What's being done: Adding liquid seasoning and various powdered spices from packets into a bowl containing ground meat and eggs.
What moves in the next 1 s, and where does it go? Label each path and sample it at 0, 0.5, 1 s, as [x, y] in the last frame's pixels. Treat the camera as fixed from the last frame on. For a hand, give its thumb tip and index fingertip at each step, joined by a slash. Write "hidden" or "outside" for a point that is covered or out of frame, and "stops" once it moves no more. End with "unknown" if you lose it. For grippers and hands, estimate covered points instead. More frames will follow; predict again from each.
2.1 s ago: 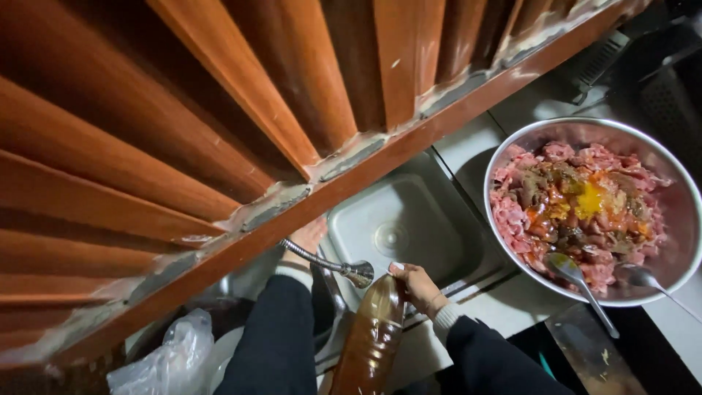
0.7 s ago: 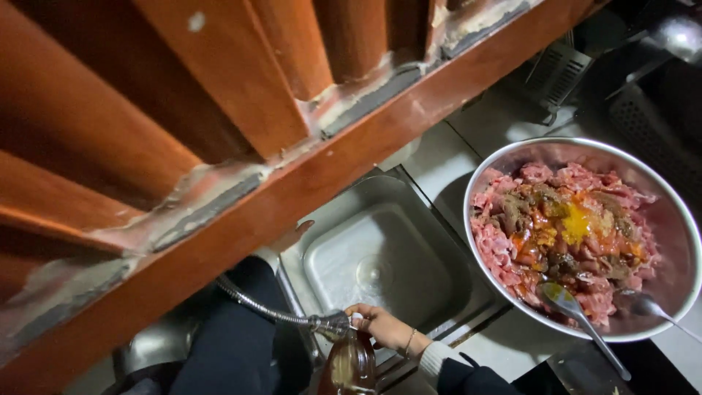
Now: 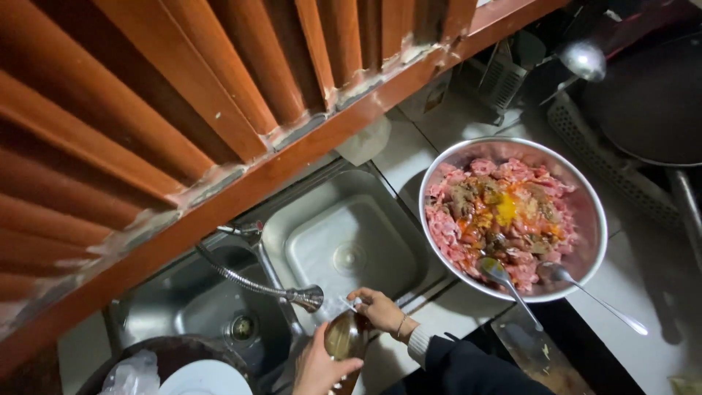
plastic bottle of cooking oil: [343, 342] [353, 351] [387, 353]
left hand: [359, 360]/[328, 322] [346, 338]/[361, 329] [381, 349]/[395, 335]
right hand: [358, 304]/[349, 301] [387, 256]/[367, 239] [400, 366]/[383, 297]

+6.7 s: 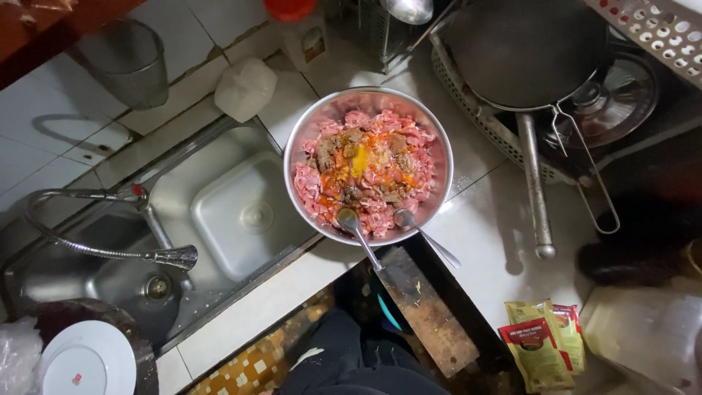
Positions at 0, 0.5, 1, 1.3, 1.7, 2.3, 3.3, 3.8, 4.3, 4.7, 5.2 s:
red and yellow sauce packet: [535, 354] [535, 354] [535, 354] [535, 354] [535, 357] [452, 293] [312, 193] [319, 172] [349, 171] [339, 147] [373, 141]

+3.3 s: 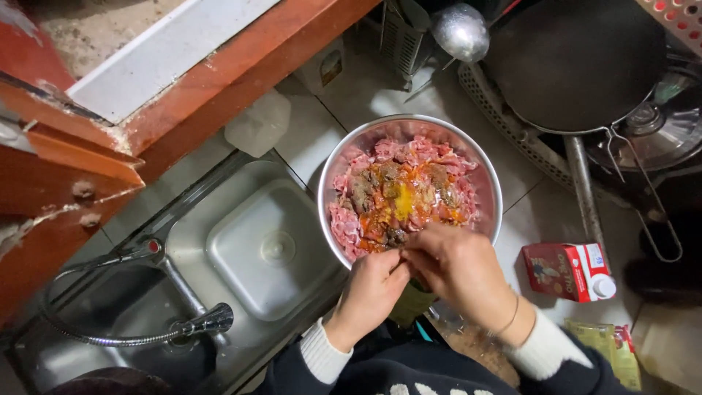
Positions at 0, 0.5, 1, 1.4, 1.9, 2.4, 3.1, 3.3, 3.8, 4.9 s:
red and yellow sauce packet: [412, 298] [415, 270] [459, 276] [443, 248] [458, 216] [463, 217] [465, 218] [469, 221] [470, 225] [475, 208]
left hand: [411, 263]/[403, 282] [433, 270]/[424, 279] [456, 276]/[461, 274] [418, 213]/[433, 221] [494, 248]/[503, 228] [480, 225]/[498, 228] [480, 214]/[497, 209] [475, 204]/[487, 200] [461, 187]/[474, 202] [472, 211]/[471, 227]
right hand: [407, 251]/[414, 253] [421, 252]/[425, 252] [524, 213]/[527, 217] [520, 221]/[514, 226] [478, 253]/[478, 250] [478, 253]/[480, 257] [482, 260]/[492, 284] [484, 261]/[497, 284] [490, 256]/[482, 244] [470, 242]/[473, 252]

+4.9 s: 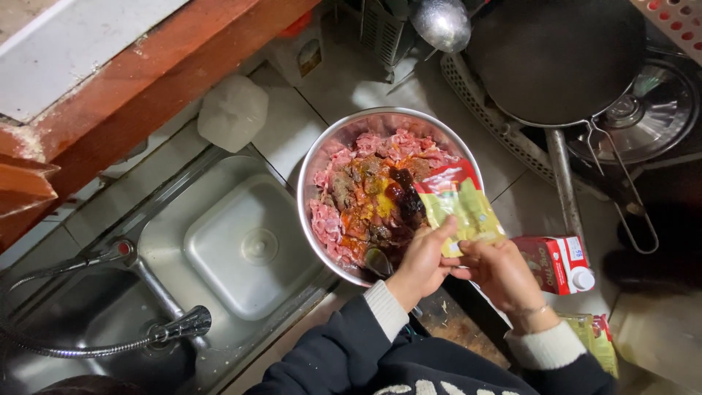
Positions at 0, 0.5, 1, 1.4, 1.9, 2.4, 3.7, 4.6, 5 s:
red and yellow sauce packet: [458, 208] [456, 217] [452, 219] [452, 227] [448, 212] [458, 206] [464, 215] [473, 218] [463, 197]
left hand: [457, 209]/[456, 224] [451, 203]/[439, 213] [460, 211]/[460, 209] [449, 196]/[465, 198] [478, 242]/[474, 234] [474, 233]/[472, 224] [475, 255]/[455, 255] [482, 254]/[479, 258] [492, 225]/[488, 236]
right hand: [454, 241]/[457, 250] [457, 254]/[458, 287] [452, 256]/[461, 283] [460, 267]/[468, 284] [460, 242]/[459, 245] [469, 247]/[472, 213] [463, 224]/[458, 226] [488, 176]/[475, 187] [472, 234]/[468, 233]

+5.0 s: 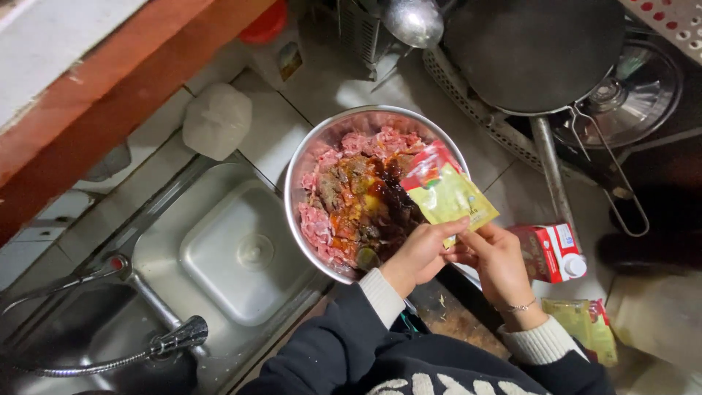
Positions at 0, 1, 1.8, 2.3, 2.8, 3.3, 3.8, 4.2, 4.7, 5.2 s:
red and yellow sauce packet: [446, 192] [453, 202] [452, 211] [440, 212] [445, 211] [444, 218] [444, 222] [443, 227] [440, 232] [447, 225]
left hand: [476, 218]/[474, 229] [454, 203]/[445, 222] [451, 222]/[442, 225] [476, 235]/[463, 224] [470, 221]/[463, 229] [446, 196]/[449, 212] [457, 207]/[447, 209] [450, 194]/[450, 203] [436, 196]/[436, 206] [441, 202]/[444, 206]
right hand: [458, 228]/[454, 228] [460, 241]/[464, 265] [456, 253]/[459, 268] [460, 243]/[462, 252] [457, 238]/[455, 246] [455, 248]/[448, 259] [455, 245]/[450, 255] [455, 249]/[448, 254] [454, 258]/[446, 258] [461, 252]/[458, 241]

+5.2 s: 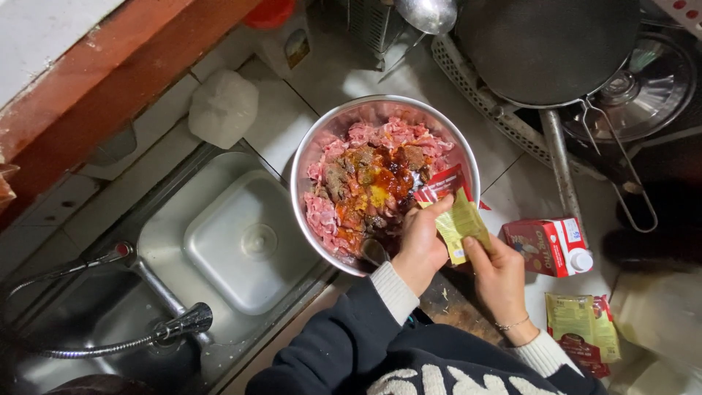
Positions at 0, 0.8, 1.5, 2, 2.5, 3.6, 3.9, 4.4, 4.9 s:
red and yellow sauce packet: [455, 214] [459, 217] [450, 217] [457, 229] [504, 214] stops
red and yellow sauce packet: [574, 331] [574, 331] [574, 331] [574, 331] [574, 331] [495, 280] [481, 277] [478, 272] [470, 283]
left hand: [447, 192]/[450, 197] [455, 193]/[458, 196] [425, 188]/[430, 195] [444, 216]/[457, 219] [429, 229]/[436, 224] [466, 252]/[479, 255] [453, 244]/[461, 250] [451, 234]/[460, 225] [453, 244]/[459, 240]
right hand: [467, 243]/[463, 232] [474, 240]/[468, 243] [466, 246]/[464, 258] [474, 244]/[473, 246] [483, 243]/[485, 243] [513, 279]/[492, 267] [520, 264]/[496, 247] [501, 255]/[494, 262] [510, 263]/[494, 225]

